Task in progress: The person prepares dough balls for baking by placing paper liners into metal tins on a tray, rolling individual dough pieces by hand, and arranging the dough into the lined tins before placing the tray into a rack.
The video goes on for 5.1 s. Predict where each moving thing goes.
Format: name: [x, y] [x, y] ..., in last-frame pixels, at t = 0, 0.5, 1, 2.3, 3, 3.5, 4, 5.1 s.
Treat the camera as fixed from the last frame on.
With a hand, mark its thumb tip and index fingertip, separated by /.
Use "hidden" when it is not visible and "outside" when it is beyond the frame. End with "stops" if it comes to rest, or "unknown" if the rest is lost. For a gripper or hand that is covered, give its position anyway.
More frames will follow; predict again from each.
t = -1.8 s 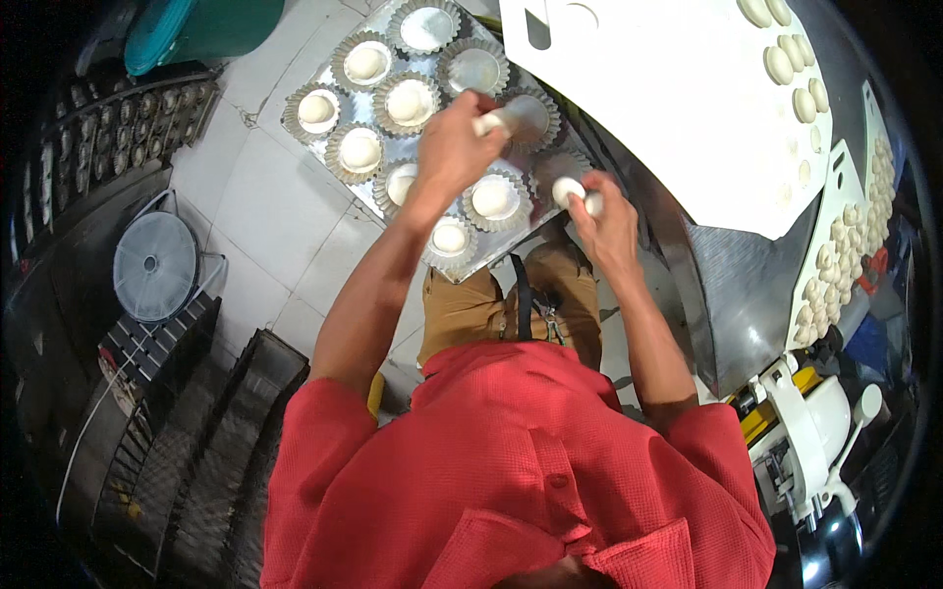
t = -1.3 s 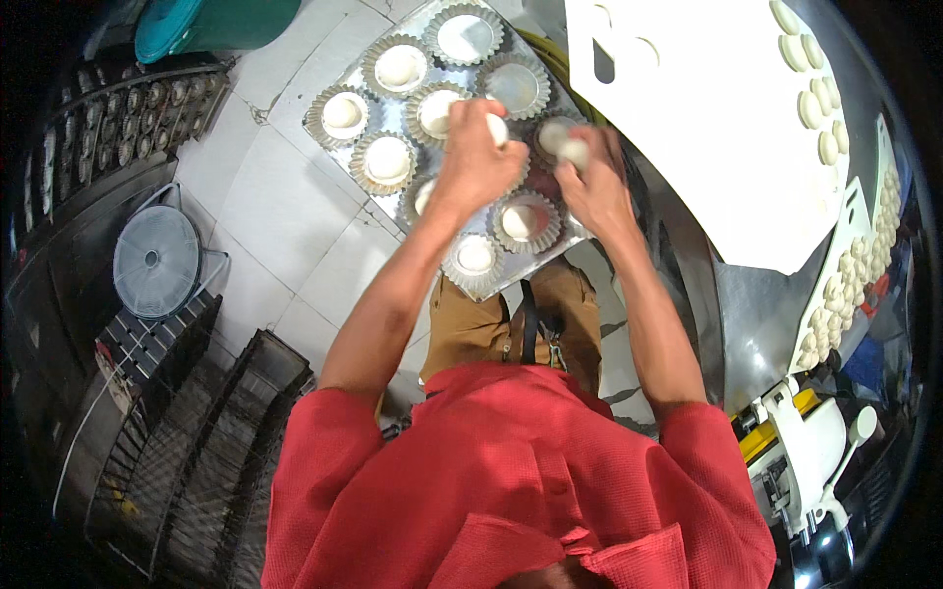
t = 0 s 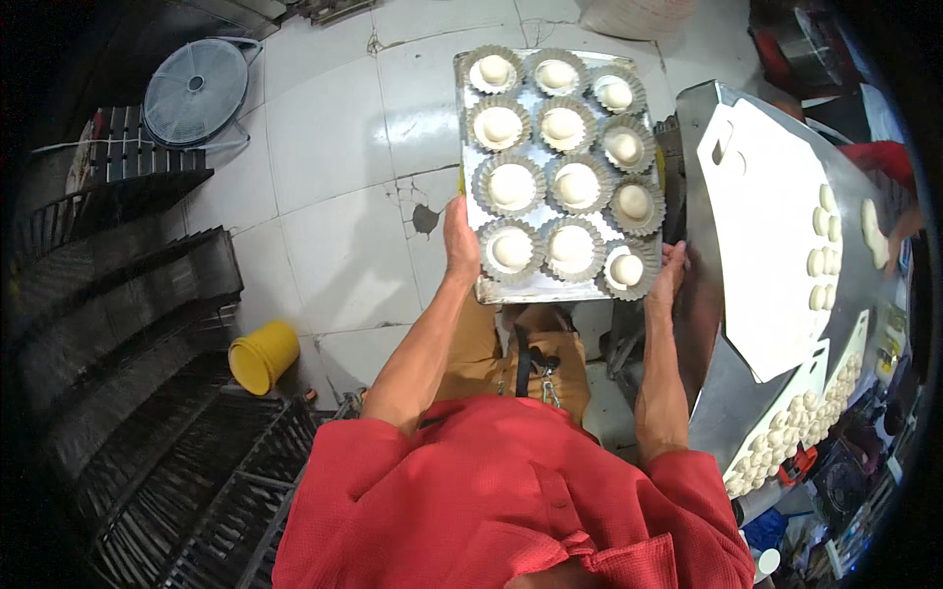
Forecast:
metal baking tray of fluted tins: [560, 174] [553, 159] [379, 135] hidden hidden hidden hidden hidden
left hand: [461, 201]/[479, 200] [429, 227]/[442, 218] [317, 350]/[311, 315] unknown
right hand: [682, 245]/[656, 245] [683, 239]/[669, 226] [692, 149]/[645, 116] unknown

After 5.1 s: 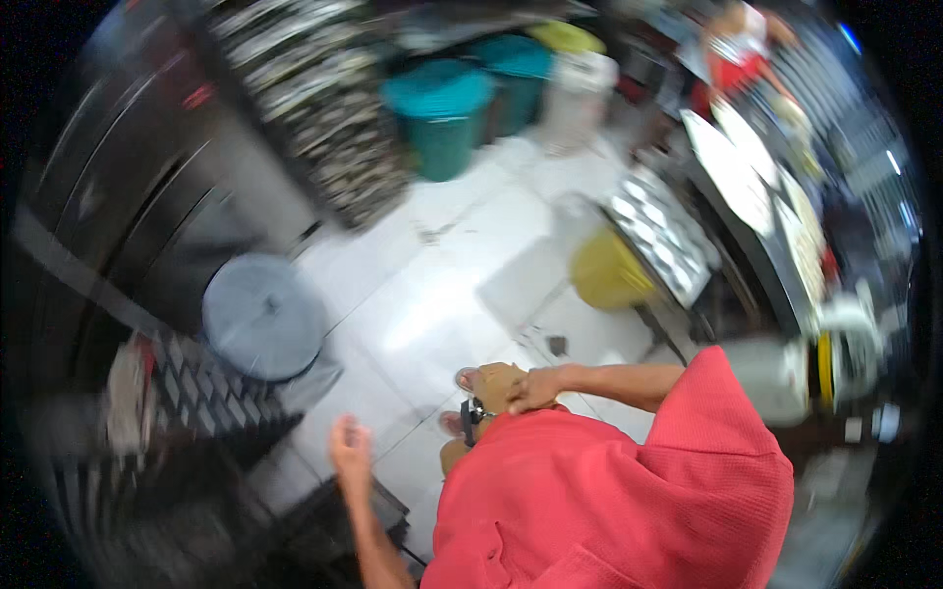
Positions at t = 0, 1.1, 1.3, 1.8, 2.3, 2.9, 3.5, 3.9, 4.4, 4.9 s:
dough ball: hidden [766, 211] [749, 205] [725, 240] [693, 281] [672, 299] stops
dough ball: hidden [761, 192] [761, 192] [733, 236] [694, 288] [655, 271] stops
dough ball: hidden [772, 224] [763, 228] [743, 245] [717, 266] [683, 278] stops
dough ball: hidden [777, 210] [777, 210] [758, 233] [733, 259] [677, 253] [672, 252] [668, 252] stops
dough ball: hidden [754, 179] [754, 179] [754, 179] [754, 179] [754, 179] [754, 179] [750, 182] [717, 214] [667, 257]
dough ball: hidden hidden hidden hidden hidden hidden hidden [762, 215] [722, 237] [662, 267]
dough ball: hidden [766, 194] [766, 194] [766, 194] [766, 194] [766, 194] [766, 192] [767, 190] [740, 226] [703, 268]
dough ball: hidden [759, 176] [759, 176] [759, 176] [759, 176] [759, 176] [759, 176] [759, 176] [759, 177] [713, 267]
left hand: [357, 435]/[347, 422] [759, 226]/[749, 213] [757, 218]/[747, 205] [741, 196]/[730, 192] [697, 284]/[687, 278] [659, 283]/[652, 271] [719, 214]/[716, 203] [751, 185]/[743, 176] [773, 218]/[767, 213] [666, 265]/[656, 258]
right hand: [509, 417]/[503, 404] [778, 237]/[776, 236] [763, 227]/[765, 231] [751, 201]/[750, 201] [721, 267]/[718, 256] [675, 260]/[668, 248] [763, 206]/[765, 201] [764, 184]/[763, 186] [759, 175]/[759, 176] [706, 273]/[703, 267]

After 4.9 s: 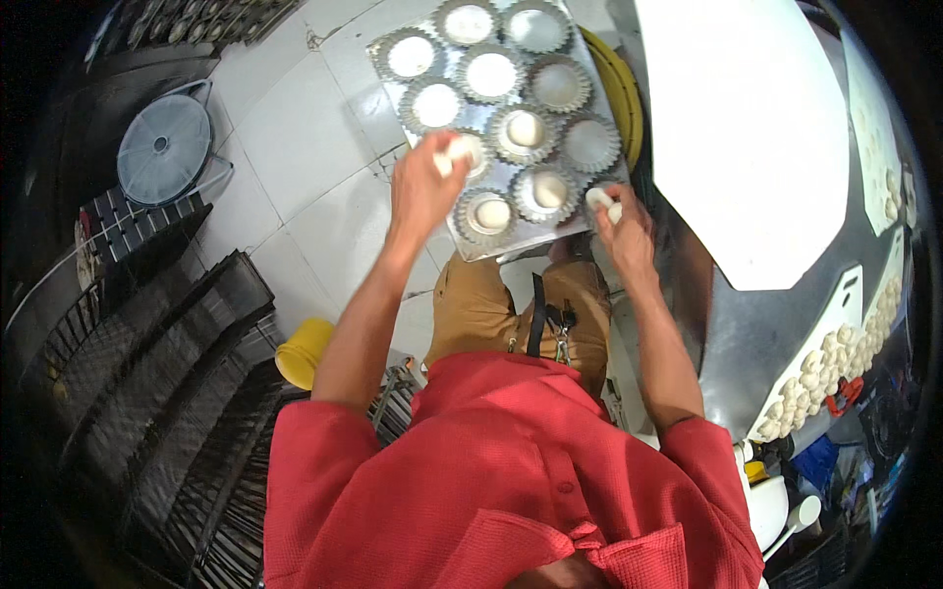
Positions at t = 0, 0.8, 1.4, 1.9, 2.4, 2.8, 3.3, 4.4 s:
fluted metal tin: [410, 56] [410, 56] [395, 53] [337, 127] [331, 168] [371, 168] [403, 176] [402, 49]
dough ball: [463, 150] [429, 106] stops
dough ball: [443, 163] [489, 75] [480, 73] stops
dough ball: [614, 212] [583, 143] stops
left hand: [468, 161]/[457, 141] [490, 82]/[489, 59] [372, 54]/[368, 41] [298, 152]/[299, 90] [270, 132]/[340, 105] [313, 122]/[394, 117] [357, 123]/[428, 128] [371, 43]/[376, 35]
right hand: [601, 210]/[609, 196] [588, 159]/[592, 129] [493, 119]/[497, 97] [377, 106]/[387, 102] [315, 142]/[293, 81] [347, 149]/[335, 75] [385, 167]/[387, 91] [623, 264]/[631, 251]

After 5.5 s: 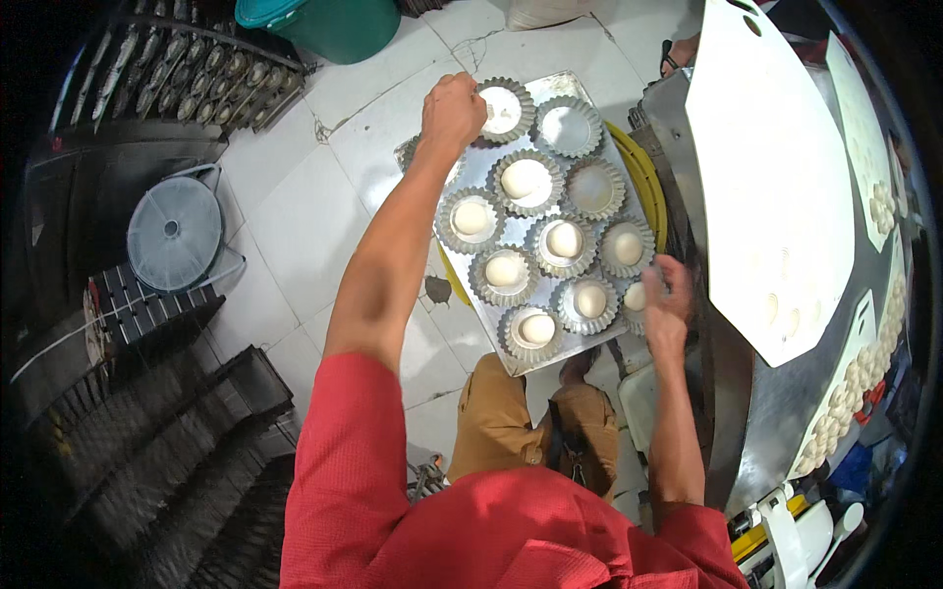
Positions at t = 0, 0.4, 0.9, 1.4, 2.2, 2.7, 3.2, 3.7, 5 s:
fluted metal tin: [501, 110] [578, 295] [675, 449] [685, 483] [668, 501] [707, 520] [749, 481] [708, 509] [652, 517]
left hand: [479, 97]/[471, 88] [553, 269]/[565, 252] [667, 430]/[685, 405] [689, 453]/[698, 446] [680, 460]/[683, 465] [683, 467]/[693, 474] [621, 449]/[620, 442] [648, 483]/[667, 451] [663, 490]/[679, 476]
right hand: [644, 269]/[657, 256] [611, 293]/[617, 286] [653, 426]/[689, 405] [672, 457]/[710, 429] [698, 476]/[705, 470] [703, 524]/[707, 518] [757, 494]/[751, 488] [696, 513]/[695, 509] [652, 490]/[683, 444]

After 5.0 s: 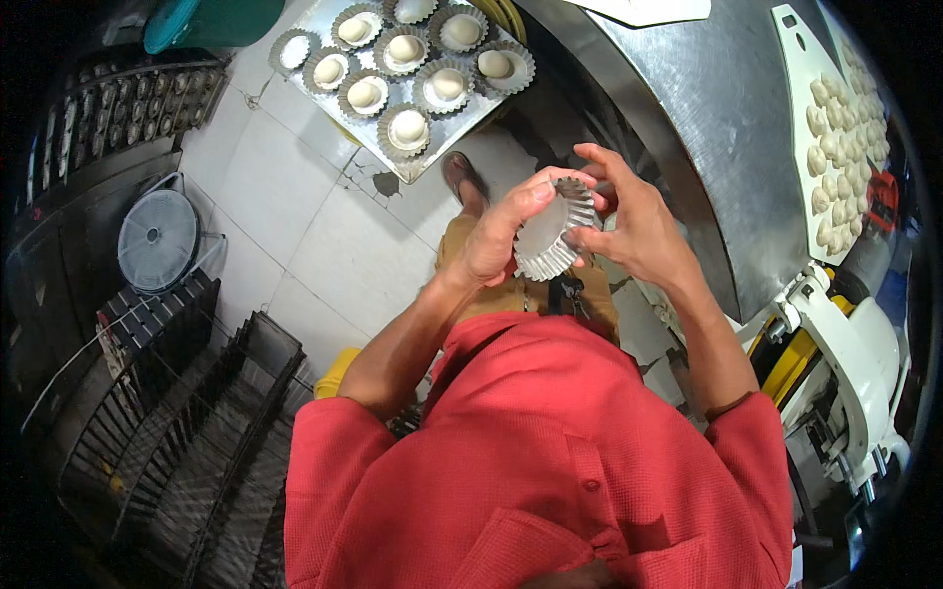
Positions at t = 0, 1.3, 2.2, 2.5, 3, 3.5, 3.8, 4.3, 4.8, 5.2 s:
white plastic plate of dough pieces: [825, 147] [825, 147] [825, 147] [825, 147] [825, 147] [825, 147] [825, 147] [825, 147] [828, 147] [795, 104]
fluted metal tin: [554, 228] [590, 238] [575, 224] [462, 170] [333, 6] [337, 0] stops
left hand: [543, 180]/[588, 182] [591, 232]/[614, 174] [547, 190]/[587, 165] [462, 145]/[461, 122] [349, 12]/[322, 18] [404, 65]/[386, 52] [583, 213]/[597, 193] [695, 186]/[719, 127] [559, 192]/[554, 159] [533, 173]/[538, 167]
right hand: [579, 229]/[584, 152] [574, 247]/[574, 210] [560, 209]/[586, 149] [632, 214]/[630, 194] [649, 210]/[641, 207] [657, 196]/[637, 195] [579, 198]/[591, 185] [676, 169]/[686, 130] [760, 24]/[790, 19] [686, 78]/[711, 37]

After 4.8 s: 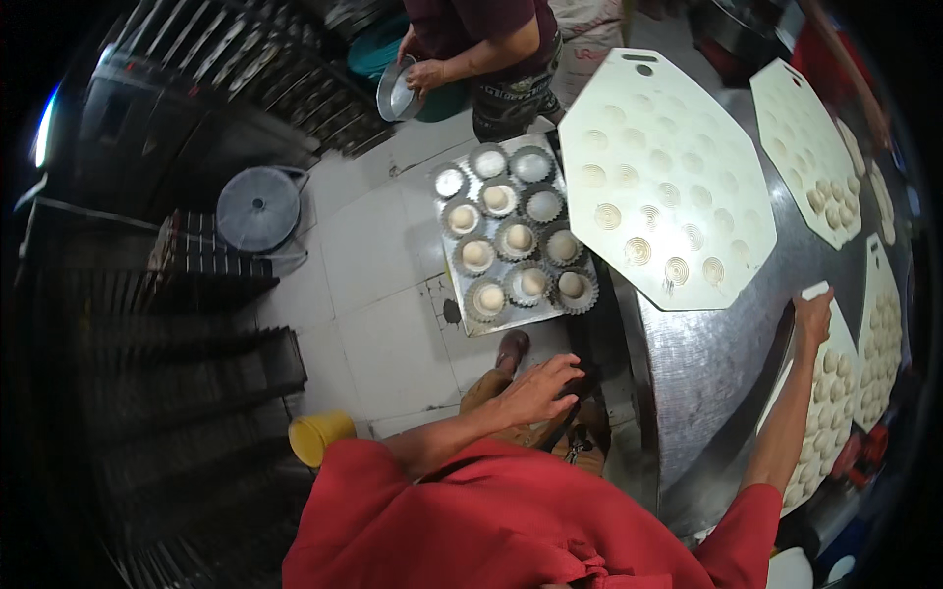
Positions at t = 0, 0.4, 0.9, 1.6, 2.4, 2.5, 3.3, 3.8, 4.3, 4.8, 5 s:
white plastic plate of dough pieces: [818, 405] [786, 375] [699, 402] [570, 551] [658, 587] [656, 586] stops
left hand: [575, 400]/[583, 376] [564, 381]/[570, 376] [618, 337]/[632, 360] [568, 484]/[572, 493] [689, 545]/[680, 544] [694, 542]/[684, 541] outside outside unknown
right hand: [800, 292]/[829, 284] [703, 346]/[737, 316] [622, 517]/[616, 508] outside outside outside unknown

